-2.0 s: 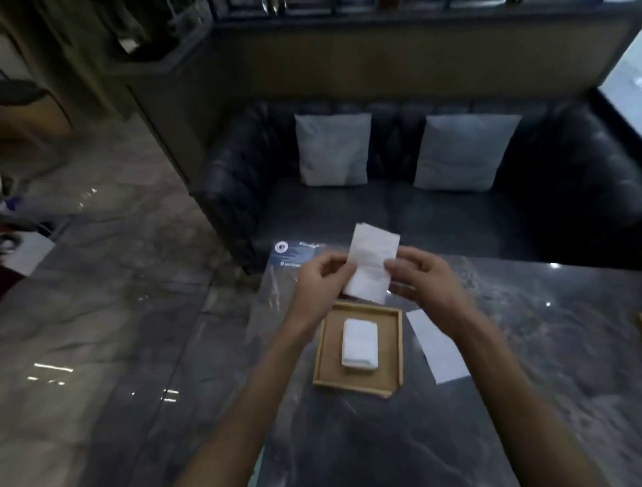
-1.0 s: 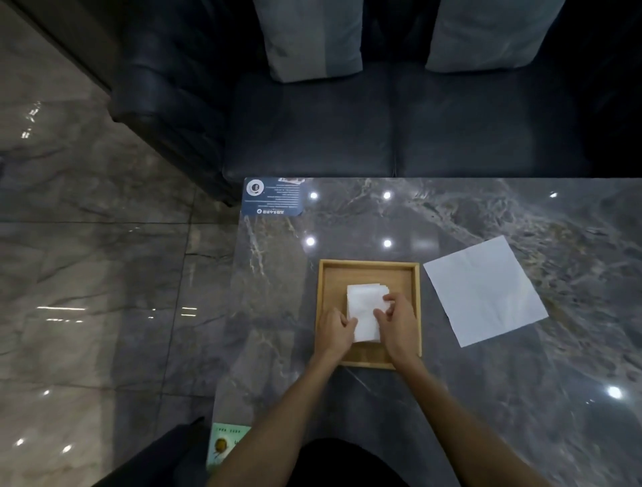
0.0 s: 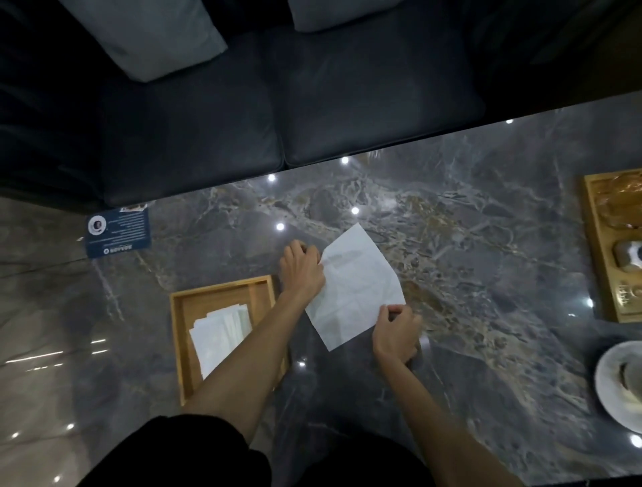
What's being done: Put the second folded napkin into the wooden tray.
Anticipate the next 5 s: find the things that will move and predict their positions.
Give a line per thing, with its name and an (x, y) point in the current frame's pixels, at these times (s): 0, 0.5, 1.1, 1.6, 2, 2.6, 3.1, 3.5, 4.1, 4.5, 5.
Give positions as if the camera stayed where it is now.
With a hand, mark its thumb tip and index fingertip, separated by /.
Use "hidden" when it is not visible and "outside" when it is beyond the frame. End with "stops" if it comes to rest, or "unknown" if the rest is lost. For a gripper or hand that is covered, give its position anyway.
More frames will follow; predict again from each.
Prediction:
white paper napkin: (353, 287) (297, 269) outside hidden hidden hidden hidden hidden hidden hidden hidden
left hand: (317, 262)/(315, 258) (235, 242)/(244, 243) outside unknown
right hand: (388, 305)/(391, 310) (330, 246)/(341, 232) outside unknown

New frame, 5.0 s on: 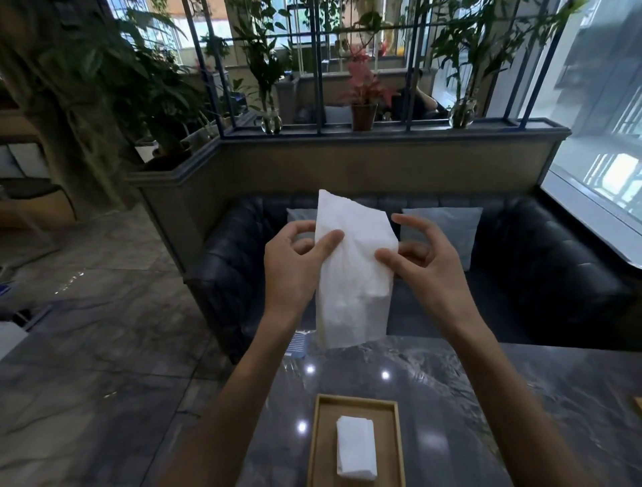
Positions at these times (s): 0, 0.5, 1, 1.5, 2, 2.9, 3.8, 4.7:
white paper napkin: (355, 271) (361, 284) (361, 265) (365, 261) (361, 259) (367, 243) (337, 304) (347, 303)
left hand: (339, 232)/(322, 225) (343, 252)/(337, 227) (331, 222)/(328, 225) (344, 277)/(334, 230) (339, 266)/(343, 235) (331, 234)/(328, 226) (338, 275)/(331, 274) (341, 264)/(333, 256)
right hand: (379, 250)/(393, 216) (389, 244)/(388, 226) (375, 254)/(393, 195) (382, 256)/(379, 239) (382, 251)/(375, 240) (374, 257)/(381, 216) (357, 276)/(355, 270) (356, 277)/(359, 269)

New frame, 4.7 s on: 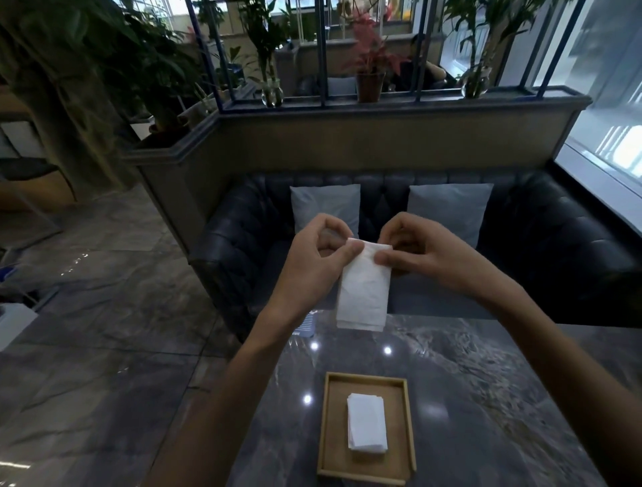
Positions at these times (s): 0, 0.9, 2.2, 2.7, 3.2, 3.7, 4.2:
white paper napkin: (364, 284) (361, 295) (365, 413) (366, 412) (367, 414) (373, 419) (373, 419)
left hand: (360, 243)/(351, 235) (358, 265)/(361, 267) (355, 417)/(351, 416) (370, 414)/(357, 405) (366, 413)/(355, 409) (321, 447)/(321, 446) (333, 454)/(331, 450)
right hand: (376, 257)/(379, 248) (365, 311)/(362, 307) (374, 413)/(377, 408) (378, 406)/(373, 408) (381, 406)/(374, 411) (413, 449)/(414, 449) (425, 452)/(426, 452)

